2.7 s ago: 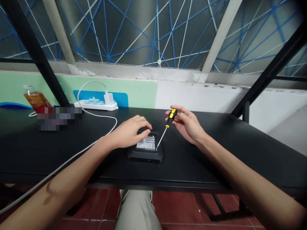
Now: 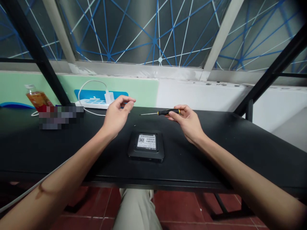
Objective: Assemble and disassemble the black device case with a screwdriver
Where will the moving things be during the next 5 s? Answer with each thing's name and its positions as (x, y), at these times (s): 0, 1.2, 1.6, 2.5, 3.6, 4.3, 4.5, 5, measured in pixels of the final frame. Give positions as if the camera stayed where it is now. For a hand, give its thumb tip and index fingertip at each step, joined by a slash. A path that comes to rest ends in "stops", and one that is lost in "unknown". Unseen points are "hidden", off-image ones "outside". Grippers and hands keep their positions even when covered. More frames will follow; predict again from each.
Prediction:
black and yellow screwdriver: (160, 113) (154, 121) (155, 119) (153, 128) (155, 128) (157, 125) (159, 123) (167, 118)
left hand: (132, 103)/(134, 102) (137, 106)/(138, 108) (137, 106)/(139, 108) (137, 106)/(139, 109) (138, 107)/(140, 110) (143, 112)/(144, 114) (144, 134)/(150, 125) (140, 144)/(151, 127)
right hand: (170, 112)/(175, 108) (161, 120)/(165, 115) (164, 116)/(167, 112) (162, 118)/(162, 114) (163, 117)/(163, 113) (166, 115)/(166, 111) (167, 113)/(168, 109) (175, 106)/(176, 106)

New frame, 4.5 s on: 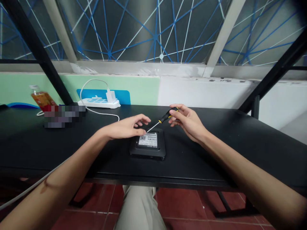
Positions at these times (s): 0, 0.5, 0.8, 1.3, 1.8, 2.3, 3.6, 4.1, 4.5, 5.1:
black and yellow screwdriver: (161, 121) (169, 116) (174, 114) (176, 114) (177, 112) (178, 113) (183, 115) (180, 117) stops
black device case with white label: (148, 144) (148, 144) (149, 144) (154, 143) (159, 142) (159, 142) (159, 139) (159, 137) stops
left hand: (146, 132)/(152, 123) (142, 142)/(153, 125) (138, 159)/(152, 125) (145, 160)/(155, 124) (155, 158)/(159, 125) (155, 159)/(159, 126) (155, 155)/(158, 124) (155, 151)/(157, 122) stops
right hand: (169, 111)/(170, 107) (177, 104)/(178, 104) (180, 101)/(183, 100) (182, 101)/(185, 94) (185, 101)/(187, 90) (185, 101)/(188, 89) (185, 100)/(190, 92) (180, 103)/(184, 94) (186, 100)/(183, 94) (180, 103)/(182, 94)

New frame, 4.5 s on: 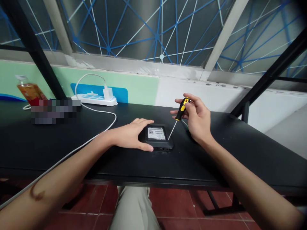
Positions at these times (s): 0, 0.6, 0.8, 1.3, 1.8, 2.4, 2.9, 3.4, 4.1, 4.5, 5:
black and yellow screwdriver: (178, 118) (179, 119) (178, 118) (178, 118) (178, 118) (167, 118) stops
right hand: (186, 101)/(182, 95) (179, 104)/(181, 95) (183, 103)/(182, 93) (185, 103)/(182, 93) (176, 106)/(186, 91) (171, 109)/(179, 98) (170, 110)/(177, 98) (172, 107)/(174, 97) (176, 107)/(174, 98) (175, 107)/(173, 99) (168, 110)/(173, 97)

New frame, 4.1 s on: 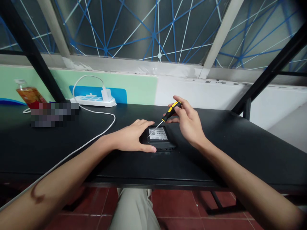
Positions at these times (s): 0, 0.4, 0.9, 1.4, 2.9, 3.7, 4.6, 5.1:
black and yellow screwdriver: (165, 118) (165, 119) (164, 118) (179, 110) (179, 110) (180, 110) (178, 117) (178, 117)
right hand: (174, 106)/(172, 97) (174, 106)/(171, 99) (167, 109)/(171, 96) (181, 103)/(190, 91) (187, 99)/(191, 92) (188, 99)/(191, 93) (178, 103)/(181, 94) (178, 103)/(183, 92)

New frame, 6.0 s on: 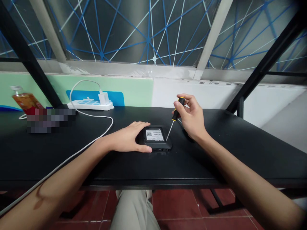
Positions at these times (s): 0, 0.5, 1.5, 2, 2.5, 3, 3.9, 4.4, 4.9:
black and yellow screwdriver: (174, 118) (174, 118) (171, 115) (160, 118) (161, 119) (161, 119) (159, 119) (159, 119) (173, 127)
right hand: (175, 103)/(177, 97) (176, 102)/(176, 96) (173, 104)/(178, 91) (166, 109)/(171, 100) (165, 109)/(168, 100) (168, 106)/(168, 102) (166, 107)/(165, 100) (161, 113)/(164, 100) (169, 117)/(169, 114)

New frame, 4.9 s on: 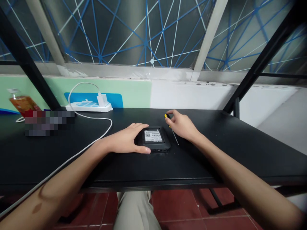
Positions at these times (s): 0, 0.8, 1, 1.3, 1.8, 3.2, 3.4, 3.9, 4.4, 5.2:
black and yellow screwdriver: (171, 128) (175, 135) stops
black device case with white label: (153, 139) (153, 139) (153, 139) (153, 139) (153, 139) (153, 139) (153, 139) (153, 139) (150, 137) (146, 136)
green and black screwdriver: (190, 136) (190, 136) (190, 136) (188, 130) (164, 118) (160, 119) (163, 111) (170, 110) (175, 114) (172, 119)
left hand: (150, 152)/(149, 125) (150, 153)/(150, 126) (151, 152)/(149, 125) (150, 152)/(149, 125) (147, 131)/(145, 118) (136, 114)/(134, 116) (136, 113)/(135, 116) (148, 136)/(148, 124) (148, 151)/(147, 119) (145, 148)/(145, 120)
right hand: (167, 118)/(167, 115) (177, 118)/(181, 119) (177, 126)/(183, 128) (182, 123)/(182, 121) (165, 119)/(160, 116) (159, 125)/(158, 119) (165, 111)/(166, 105) (179, 100)/(179, 96) (185, 102)/(184, 94) (182, 104)/(180, 97)

